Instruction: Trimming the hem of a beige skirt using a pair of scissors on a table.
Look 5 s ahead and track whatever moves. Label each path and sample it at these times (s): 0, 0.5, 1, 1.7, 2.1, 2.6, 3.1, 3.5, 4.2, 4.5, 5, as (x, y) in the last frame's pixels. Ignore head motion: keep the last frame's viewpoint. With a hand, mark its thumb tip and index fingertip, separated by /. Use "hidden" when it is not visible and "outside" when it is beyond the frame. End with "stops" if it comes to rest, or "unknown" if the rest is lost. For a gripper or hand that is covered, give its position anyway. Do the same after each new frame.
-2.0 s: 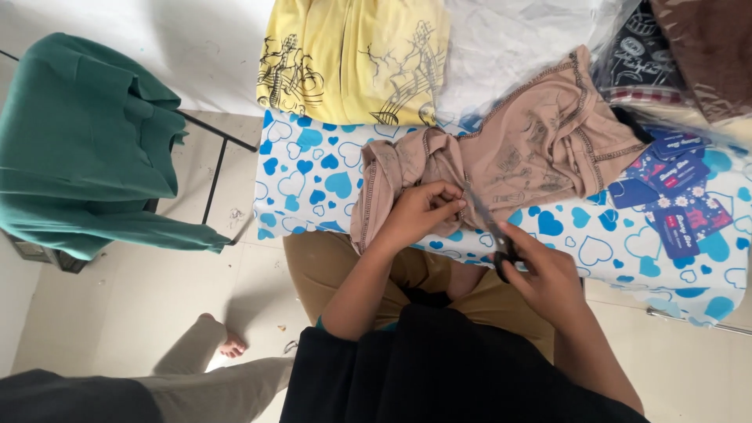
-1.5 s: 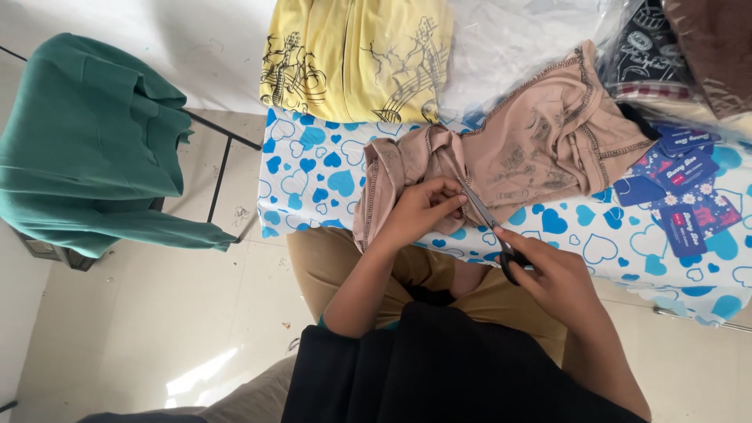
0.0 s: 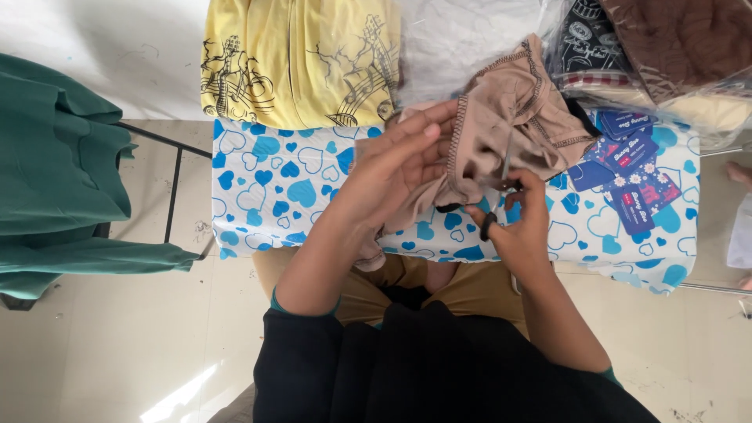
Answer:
black-handled scissors: (502, 183) (538, 191) (503, 205) (466, 215) (475, 223) (482, 238) (476, 260) (488, 233) (486, 227) (487, 226) (482, 249)
beige skirt with black waistband: (476, 139) (467, 143) (462, 148) stops
left hand: (430, 133)/(456, 106) (446, 245)/(467, 230) (446, 214)/(444, 198) (431, 201)/(433, 198) (432, 202)/(434, 191) (432, 205)/(436, 192) (433, 199)/(444, 203) (436, 208)/(447, 218) (433, 217)/(444, 236) (435, 217)/(446, 232) (432, 212)/(439, 217)
right hand: (470, 208)/(513, 175) (495, 205)/(521, 184) (472, 214)/(492, 188) (479, 241)/(473, 207) (485, 250)/(483, 209) (476, 273)/(472, 222) (459, 305)/(450, 280) (456, 267)/(466, 236) (489, 245)/(491, 212) (492, 241)/(491, 211) (480, 291)/(465, 264)

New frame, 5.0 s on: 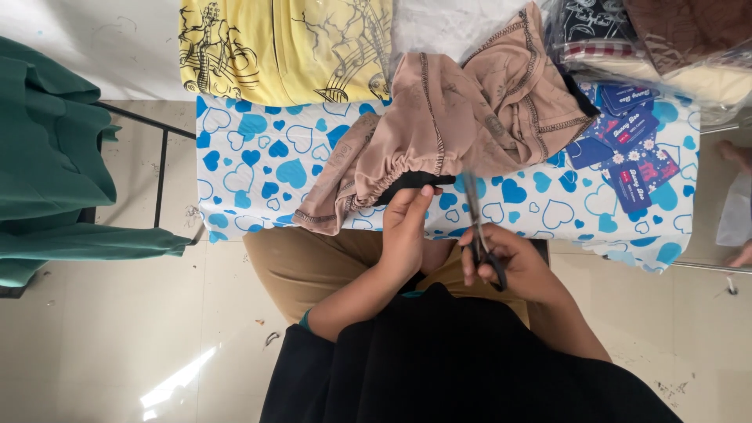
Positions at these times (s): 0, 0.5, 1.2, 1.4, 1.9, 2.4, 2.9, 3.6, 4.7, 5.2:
black-handled scissors: (477, 228) (462, 222) (456, 216) (454, 232) (478, 200) (478, 201) (472, 207) (484, 198) stops
left hand: (426, 190)/(433, 196) (412, 190)/(419, 202) (411, 184)/(418, 181) (409, 188)/(418, 187) (425, 187)/(424, 179) (409, 201)/(408, 190) (422, 197)/(416, 185) (419, 201)/(411, 209) (418, 199)/(412, 207) (417, 197)/(414, 202)
right hand: (475, 270)/(459, 243) (487, 260)/(450, 247) (490, 244)/(446, 244) (484, 267)/(440, 258) (484, 217)/(485, 190) (484, 215)/(485, 191) (490, 223)/(486, 195) (512, 192)/(500, 184) (512, 200)/(497, 182) (505, 200)/(493, 182)

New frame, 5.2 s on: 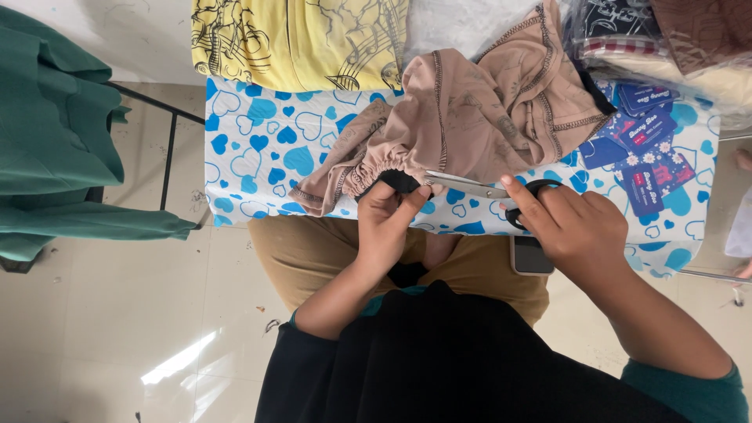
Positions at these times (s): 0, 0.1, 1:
right hand: (518, 197)/(506, 178) (526, 191)/(505, 174) (512, 220)/(499, 184)

